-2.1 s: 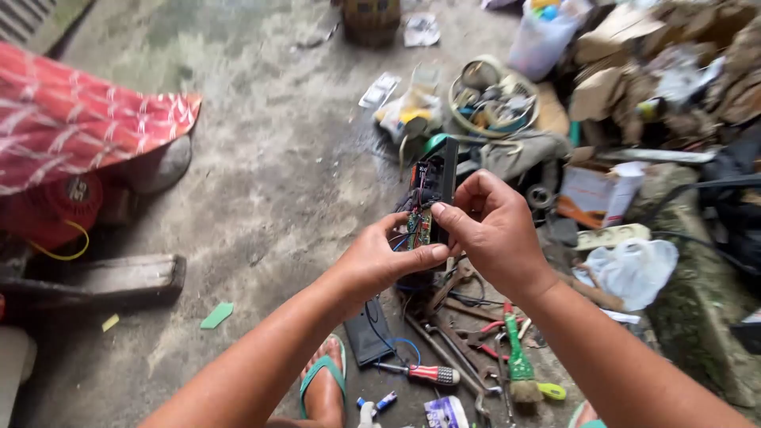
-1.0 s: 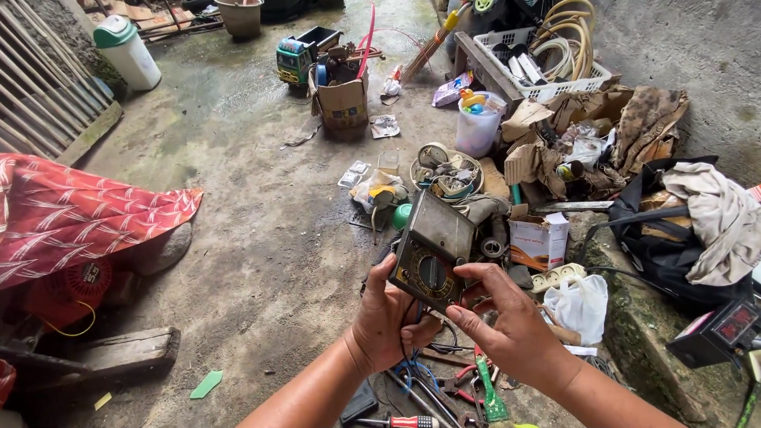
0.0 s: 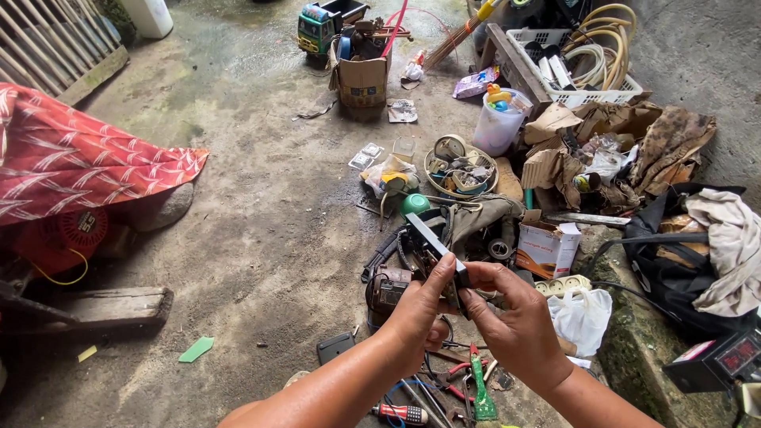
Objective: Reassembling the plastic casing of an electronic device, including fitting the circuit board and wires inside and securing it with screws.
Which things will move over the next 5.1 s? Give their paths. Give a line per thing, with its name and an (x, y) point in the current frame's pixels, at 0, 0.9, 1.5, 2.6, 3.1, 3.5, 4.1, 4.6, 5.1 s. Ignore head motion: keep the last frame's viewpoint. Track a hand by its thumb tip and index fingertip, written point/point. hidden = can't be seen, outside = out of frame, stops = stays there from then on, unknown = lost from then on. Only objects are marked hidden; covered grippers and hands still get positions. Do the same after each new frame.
left hand: (451, 254)/(451, 288) (446, 257)/(435, 284) (449, 281)/(406, 274) (432, 286)/(416, 258) (436, 280)/(415, 251) (434, 289)/(416, 255) (431, 292)/(415, 257) (428, 295)/(416, 253) (423, 279)/(395, 250)
right hand: (465, 292)/(462, 272) (477, 291)/(473, 270) (500, 276)/(496, 262) (488, 286)/(484, 274) (491, 289)/(482, 275) (491, 290)/(479, 277) (488, 296)/(477, 285) (490, 302)/(481, 282) (480, 309)/(478, 291)

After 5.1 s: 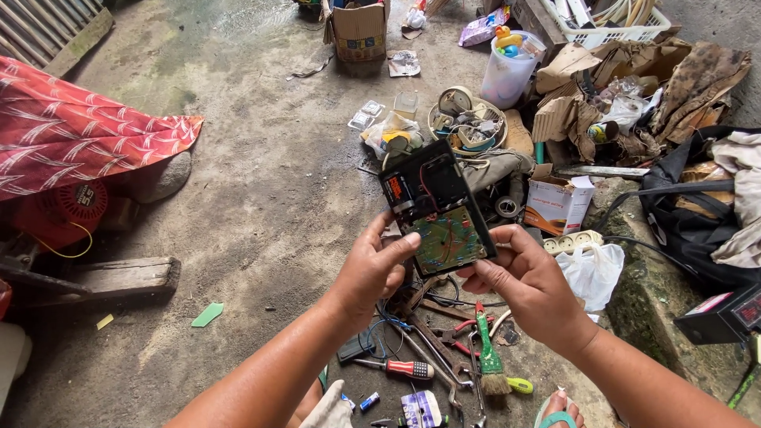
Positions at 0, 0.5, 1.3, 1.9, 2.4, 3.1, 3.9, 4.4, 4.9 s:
black multimeter body with circuit board: (438, 210) (408, 222) (335, 310) (328, 312) (292, 331) (304, 330) (319, 341) (310, 344) (313, 345)
black plastic back cover: (357, 345) (357, 345) (357, 345) (357, 345) (357, 345) (358, 328) (374, 323) (363, 322) (363, 322)
loose blue and black wires: (386, 321) (386, 321) (271, 386) (249, 361) stops
blue AA battery: (370, 401) (370, 401) (370, 401) (370, 401) (370, 401) (370, 401) (370, 401) (370, 401) (364, 384)
left hand: (417, 238)/(391, 209) (362, 266)/(373, 249) (238, 352)/(253, 354) (184, 391)/(137, 387) (265, 328)/(292, 321) (287, 329)/(295, 323) (306, 338)/(309, 332) (299, 340)/(303, 337) (299, 343)/(308, 339)
right hand: (480, 267)/(478, 249) (455, 258)/(455, 243) (359, 325)/(363, 317) (350, 330)/(353, 323) (324, 346)/(324, 341) (345, 351)/(354, 303) (367, 352)/(378, 301) (371, 390)/(368, 382) (366, 387)/(365, 381)

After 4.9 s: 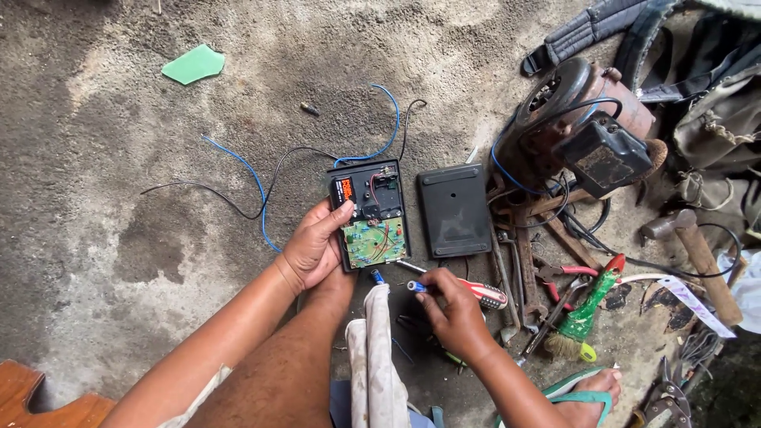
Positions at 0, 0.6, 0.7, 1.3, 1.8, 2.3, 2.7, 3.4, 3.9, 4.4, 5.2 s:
blue AA battery: (416, 287) (434, 274) (435, 273) (422, 279) (429, 287) (437, 295) (443, 291) (435, 301) stops
blue AA battery: (378, 278) (378, 278) (378, 278) (378, 278) (374, 279) (427, 293) (433, 286) (427, 299) stops
left hand: (350, 206)/(362, 197) (351, 207)/(363, 198) (351, 207)/(363, 197) (351, 207)/(364, 196) (356, 202)/(363, 193) (351, 207)/(363, 197) (352, 206)/(365, 195) (355, 205)/(366, 195) (355, 204)/(367, 195) (356, 201)/(368, 194) (379, 202)/(380, 202)
right hand: (419, 295)/(421, 286) (430, 283)/(434, 274) (430, 282)/(434, 273) (418, 291)/(427, 289) (380, 291)/(383, 274) (426, 303)/(425, 293) (431, 300)/(434, 292) (427, 308)/(429, 301) (429, 305)/(430, 301) (431, 307)/(438, 299) (397, 239)/(407, 202)

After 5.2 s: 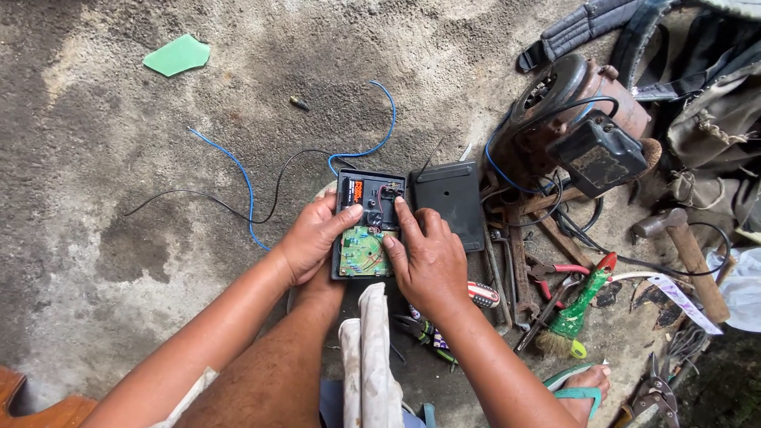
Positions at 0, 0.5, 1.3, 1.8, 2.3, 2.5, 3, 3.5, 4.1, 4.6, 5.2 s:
black multimeter body with circuit board: (370, 225) (371, 240) (372, 245) (370, 246) (370, 244) (371, 244) (369, 242) (374, 239) (374, 240) (373, 238) (366, 226)
left hand: (369, 201)/(370, 200) (369, 207)/(373, 203) (380, 221)/(374, 221) (383, 226)/(374, 221) (384, 224)/(377, 222) (383, 224)/(378, 224) (371, 214)/(371, 214) (366, 226)/(368, 217) (365, 233)/(367, 218) (368, 227)/(370, 216) (361, 209)/(364, 208)
right hand: (388, 239)/(398, 200) (407, 221)/(410, 211) (411, 229)/(409, 220) (404, 237)/(397, 231) (398, 226)/(401, 220) (402, 224)/(401, 221) (409, 230)/(413, 222) (414, 246)/(410, 242) (404, 257)/(402, 256) (406, 255)/(397, 253) (434, 239)/(472, 197)

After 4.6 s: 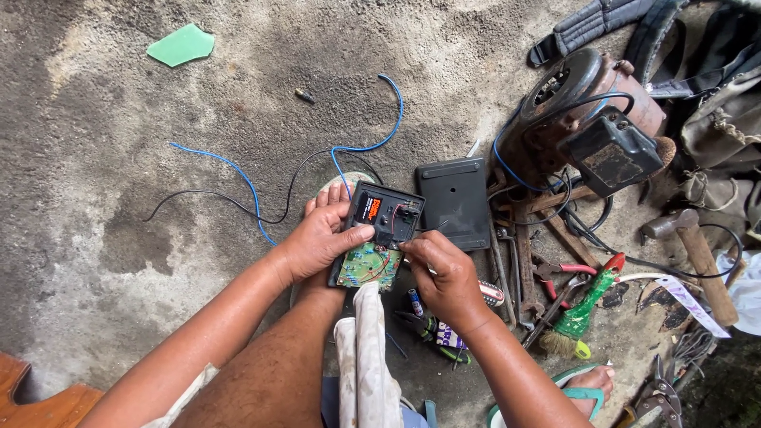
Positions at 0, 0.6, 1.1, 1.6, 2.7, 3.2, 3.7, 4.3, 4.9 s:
black multimeter body with circuit board: (377, 235) (370, 223) (367, 220) (368, 219) (373, 212) (366, 218) (403, 197) hidden outside
black plastic back cover: (453, 203) (452, 203) (460, 209) (463, 219) (371, 200) (366, 210) (413, 189) hidden outside
left hand: (371, 225)/(374, 213) (365, 207)/(368, 205) (361, 204)/(365, 201) (362, 203)/(367, 202) (346, 180)/(360, 170) (385, 208)/(363, 191) (419, 186)/(404, 164) unknown
right hand: (409, 253)/(401, 252) (438, 238)/(478, 195) (438, 245)/(491, 196) (435, 257)/(487, 208) (358, 247)/(404, 184) (352, 260)/(394, 195) (385, 242)/(453, 178) unknown

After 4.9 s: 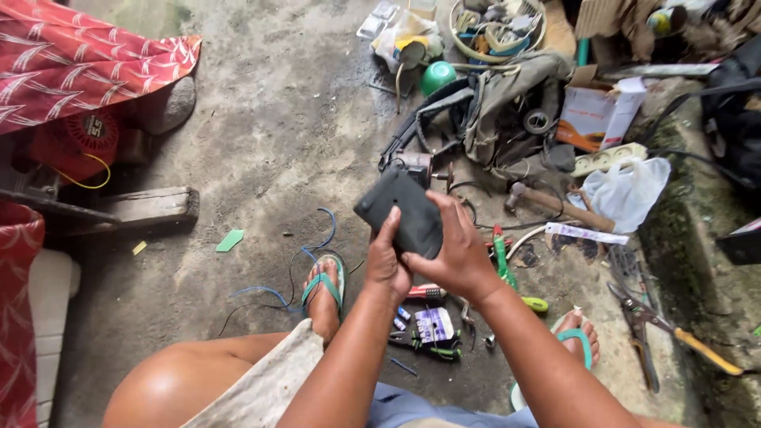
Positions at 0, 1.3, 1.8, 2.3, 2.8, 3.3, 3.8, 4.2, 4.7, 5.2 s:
black multimeter body with circuit board: (398, 218) (408, 200) (407, 192) (416, 175) (415, 181) (415, 188) (414, 188) (416, 187) stops
black plastic back cover: (401, 213) (410, 196) (409, 188) (417, 173) (416, 179) (415, 185) (415, 186) (417, 185) stops
red-and-white-handled screwdriver: (424, 292) (424, 292) (424, 292) (424, 292) (424, 292) (424, 292) (427, 292) (474, 219) (440, 150) (433, 149)
left hand: (402, 205)/(400, 204) (420, 190)/(409, 192) (417, 179)/(406, 183) (422, 167)/(412, 168) (418, 172)/(409, 174) (416, 176)/(408, 178) (416, 179)/(409, 180) (415, 178)/(411, 176) stops
right hand: (408, 259)/(426, 193) (413, 233)/(430, 182) (410, 226)/(429, 178) (417, 209)/(443, 169) (433, 198)/(439, 175) (446, 213)/(451, 207) (437, 305)/(439, 290) (486, 218)/(484, 208) (456, 147)/(458, 135) (450, 147)/(451, 133)

